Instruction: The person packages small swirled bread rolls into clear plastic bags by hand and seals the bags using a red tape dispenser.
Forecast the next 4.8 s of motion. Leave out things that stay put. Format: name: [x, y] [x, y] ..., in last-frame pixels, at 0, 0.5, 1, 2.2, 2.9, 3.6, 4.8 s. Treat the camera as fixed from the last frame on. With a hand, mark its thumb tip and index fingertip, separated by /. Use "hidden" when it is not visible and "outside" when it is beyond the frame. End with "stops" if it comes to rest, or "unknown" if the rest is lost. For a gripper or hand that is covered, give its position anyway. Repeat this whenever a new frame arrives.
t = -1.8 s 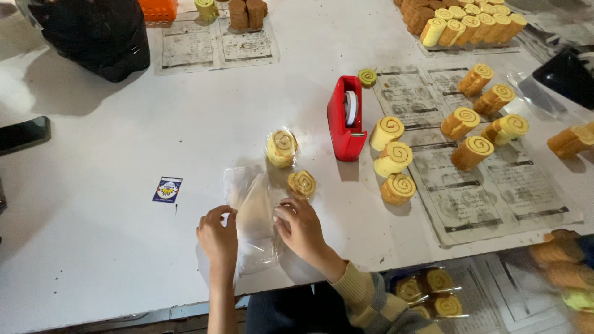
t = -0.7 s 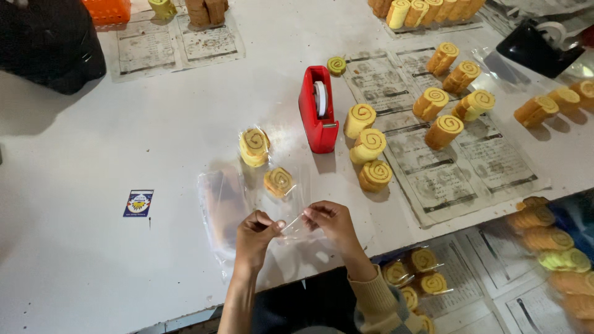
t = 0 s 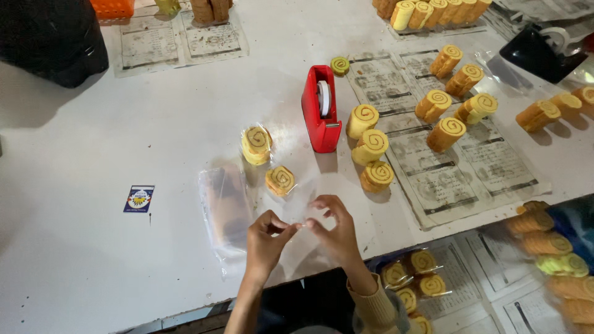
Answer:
clear plastic wrapper: [299, 234] [302, 224] [313, 220] [302, 232] [305, 235] [306, 239] [308, 243]
left hand: [299, 225]/[282, 233] [281, 216]/[276, 222] [275, 211]/[286, 210] [282, 211]/[287, 205] [285, 212]/[289, 214] [288, 216]/[290, 213] [293, 219]/[295, 224]
right hand: [307, 221]/[311, 209] [323, 202]/[316, 202] [328, 199]/[321, 207] [314, 204]/[311, 207] [321, 192]/[317, 203] [309, 214]/[305, 192] [298, 221]/[297, 225]

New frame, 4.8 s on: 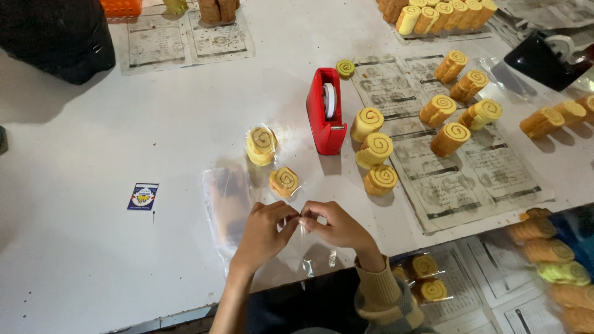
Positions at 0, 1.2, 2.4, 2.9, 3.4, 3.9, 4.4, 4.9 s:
clear plastic wrapper: [311, 243] [305, 227] [280, 226] [301, 217] [333, 207] [328, 222] [334, 227] [334, 227]
left hand: [297, 219]/[299, 224] [284, 207]/[293, 216] [240, 192]/[256, 195] [234, 193]/[250, 196] [225, 191]/[205, 186] [323, 227]/[313, 200] [334, 265]/[336, 245] [335, 270]/[335, 266]
right hand: [302, 221]/[301, 225] [316, 205]/[318, 210] [339, 196]/[314, 189] [329, 199]/[321, 207] [344, 198]/[339, 194] [354, 220]/[345, 198] [383, 196]/[389, 181] [372, 186]/[378, 168]

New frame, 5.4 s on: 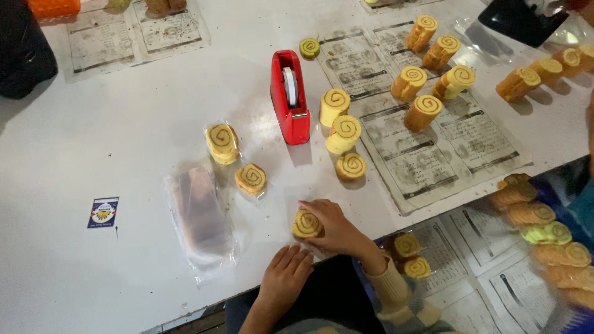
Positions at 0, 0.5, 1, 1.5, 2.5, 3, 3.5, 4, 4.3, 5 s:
swirled bread roll slice: [307, 223] [310, 221] [312, 218] [311, 218] [307, 218] [297, 203] stops
clear plastic wrapper: [304, 221] [309, 221] [310, 215] [311, 215] [305, 217] [297, 203] stops
left hand: [312, 265]/[311, 257] [301, 222]/[299, 205] [301, 212]/[298, 191] [299, 199]/[303, 198] [301, 233]/[306, 228] [293, 220]/[297, 215] [292, 220]/[297, 213] [293, 220]/[297, 213] [294, 221]/[298, 214] [298, 222]/[297, 217]
right hand: [303, 240]/[299, 204] [317, 248]/[313, 231] [301, 253]/[305, 224] [303, 253]/[305, 224] [318, 226]/[316, 204] [297, 101]/[305, 113] [303, 122]/[304, 122] [302, 122]/[302, 125] [305, 122]/[306, 131] [298, 199]/[297, 196]

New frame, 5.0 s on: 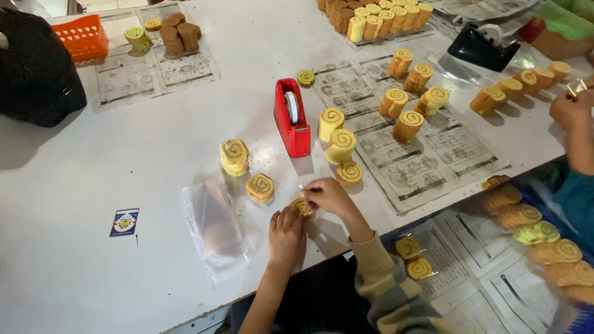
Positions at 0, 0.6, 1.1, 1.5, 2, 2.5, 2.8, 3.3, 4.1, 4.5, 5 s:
swirled bread roll slice: [301, 208] [302, 208] [303, 208] [300, 209] [260, 184] [265, 178] stops
swirled bread roll slice: [350, 172] [350, 172] [350, 172] [350, 172] [350, 172] [350, 172] [350, 172] [350, 172] [350, 172] [346, 171] [319, 194]
clear plastic wrapper: [301, 208] [302, 208] [303, 208] [300, 209] [260, 184] [265, 178] stops
clear plastic wrapper: hidden hidden hidden hidden hidden hidden [216, 221] [243, 211] [305, 214] stops
left hand: [304, 220]/[303, 215] [304, 219]/[303, 216] [304, 222]/[303, 218] [302, 217]/[300, 217] [238, 205]/[243, 196] [215, 207]/[209, 192] [209, 235]/[202, 218] [210, 238]/[201, 219] [304, 238]/[308, 234] [299, 238]/[305, 236] [303, 235]/[307, 234]
right hand: [302, 198]/[301, 197] [308, 205]/[310, 198] [310, 219]/[320, 214] [309, 215]/[306, 201] [264, 195]/[265, 184] [253, 192]/[255, 188] [226, 221]/[236, 219] [246, 206]/[243, 202] [344, 179]/[359, 166] [338, 178]/[353, 155] [314, 206]/[313, 177]

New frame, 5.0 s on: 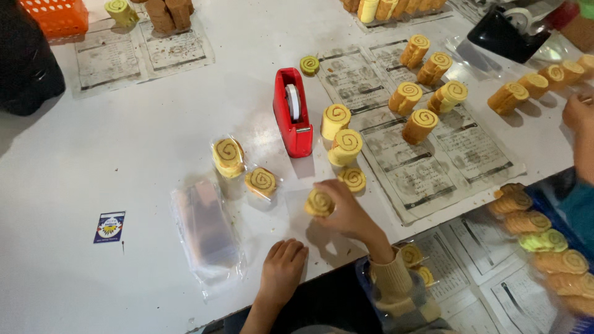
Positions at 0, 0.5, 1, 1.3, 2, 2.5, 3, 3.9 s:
swirled bread roll slice: [320, 202] [306, 219] [308, 215] [312, 214] [313, 217] stops
clear plastic wrapper: [303, 221] [304, 217] [307, 211] [311, 212] [313, 217] stops
left hand: [302, 252]/[306, 252] [300, 238]/[301, 233] [293, 219]/[290, 200] [300, 199]/[303, 191] [310, 234]/[309, 223] stops
right hand: [314, 221]/[314, 187] [323, 217]/[320, 203] [304, 246]/[305, 219] [309, 246]/[307, 221] [314, 245]/[312, 222] [318, 226]/[316, 211] [302, 117]/[309, 130] [307, 139]/[308, 145]

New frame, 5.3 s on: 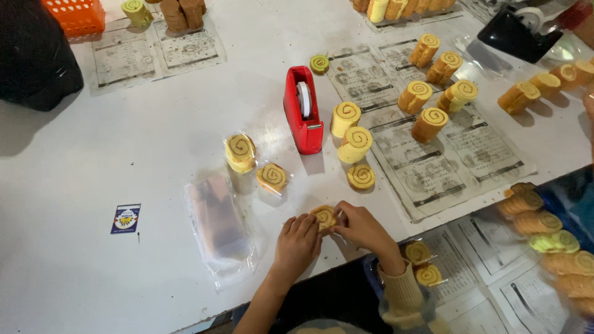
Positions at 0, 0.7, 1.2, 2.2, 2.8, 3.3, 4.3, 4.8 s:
swirled bread roll slice: [323, 219] [276, 169] [267, 171] [274, 170] stops
swirled bread roll slice: [361, 176] [361, 176] [361, 176] [361, 176] [365, 177] [319, 232] [319, 229] [321, 227]
clear plastic wrapper: [323, 219] [275, 172] [265, 173] [274, 172] stops
clear plastic wrapper: hidden hidden hidden [303, 222] [314, 220] [314, 220] [319, 216] [322, 221]
left hand: [320, 233]/[319, 221] [208, 233]/[191, 227] [197, 238]/[199, 240] [318, 258]/[315, 238] [326, 284]/[318, 270] [317, 266]/[317, 268] [306, 213]/[306, 201] [304, 213]/[311, 205]
right hand: [331, 231]/[334, 217] [276, 167]/[281, 155] [263, 192]/[264, 167] [317, 216]/[318, 217] [363, 191]/[361, 161] [325, 246]/[315, 221] [317, 259]/[315, 236] [317, 258]/[314, 235]

